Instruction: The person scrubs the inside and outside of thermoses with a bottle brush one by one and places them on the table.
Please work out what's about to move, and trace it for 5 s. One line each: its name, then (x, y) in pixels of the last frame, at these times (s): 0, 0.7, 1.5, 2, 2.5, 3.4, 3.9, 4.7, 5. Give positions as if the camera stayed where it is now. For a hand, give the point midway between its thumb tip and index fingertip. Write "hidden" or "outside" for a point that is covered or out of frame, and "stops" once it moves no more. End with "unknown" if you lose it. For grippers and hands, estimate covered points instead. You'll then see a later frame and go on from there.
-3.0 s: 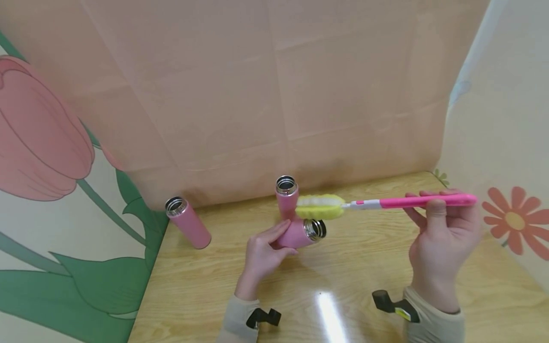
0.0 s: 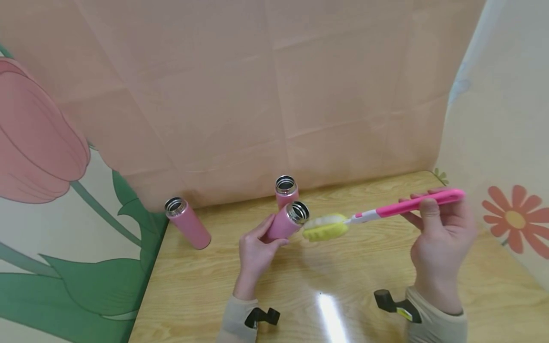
pink thermos: (284, 224) (282, 224) (282, 238) (278, 233) (274, 231) (281, 234) (288, 240) stops
pink-handled bottle brush with yellow sponge: (383, 212) (380, 212) (347, 202) (337, 214) (336, 229) (340, 214) (348, 201) stops
left hand: (292, 227) (291, 226) (286, 224) (277, 219) (274, 217) (281, 221) (288, 224) (292, 226) (293, 226)
right hand: (435, 193) (435, 191) (400, 185) (382, 189) (372, 196) (385, 188) (401, 185) stops

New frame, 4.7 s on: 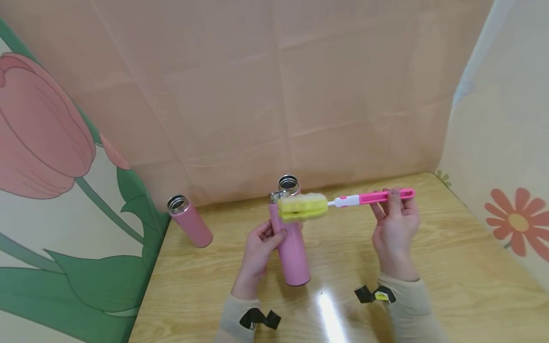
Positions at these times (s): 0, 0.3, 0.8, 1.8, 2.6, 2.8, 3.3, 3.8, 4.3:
pink thermos: (290, 241) (291, 242) (290, 239) (286, 233) (281, 230) (280, 229) (285, 234) (289, 236) (289, 236)
pink-handled bottle brush with yellow sponge: (347, 201) (348, 200) (346, 202) (344, 210) (333, 238) (333, 238) (341, 212) (344, 206) (346, 203)
left hand: (294, 225) (295, 225) (294, 224) (286, 218) (277, 212) (277, 212) (281, 214) (289, 218) (292, 219)
right hand: (404, 187) (406, 188) (403, 187) (393, 188) (366, 200) (365, 200) (390, 190) (397, 188) (401, 188)

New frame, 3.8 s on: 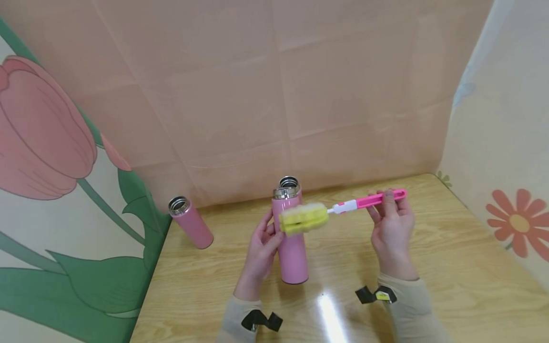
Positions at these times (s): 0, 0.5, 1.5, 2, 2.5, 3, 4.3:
pink thermos: (290, 237) (290, 237) (293, 236) (289, 234) (282, 229) (280, 228) (291, 238)
pink-handled bottle brush with yellow sponge: (345, 207) (346, 204) (348, 200) (346, 205) (337, 219) (337, 234) (344, 206)
left hand: (289, 219) (293, 221) (293, 220) (287, 217) (280, 213) (278, 212) (292, 221)
right hand: (397, 190) (402, 189) (404, 189) (400, 189) (382, 193) (372, 200) (397, 192)

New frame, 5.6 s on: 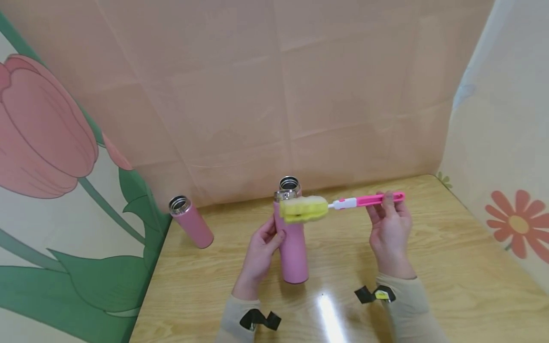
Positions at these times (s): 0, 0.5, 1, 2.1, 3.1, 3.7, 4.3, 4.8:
pink thermos: (291, 238) (286, 234) (281, 229) (293, 243) (280, 231) (272, 226) (275, 222) (271, 218)
pink-handled bottle brush with yellow sponge: (345, 203) (338, 213) (336, 224) (348, 202) (334, 217) (332, 229) (336, 237) (330, 242)
left hand: (292, 220) (285, 218) (279, 214) (298, 225) (279, 214) (273, 211) (276, 209) (269, 205)
right hand: (398, 191) (385, 192) (374, 195) (400, 191) (378, 194) (369, 198) (377, 211) (373, 218)

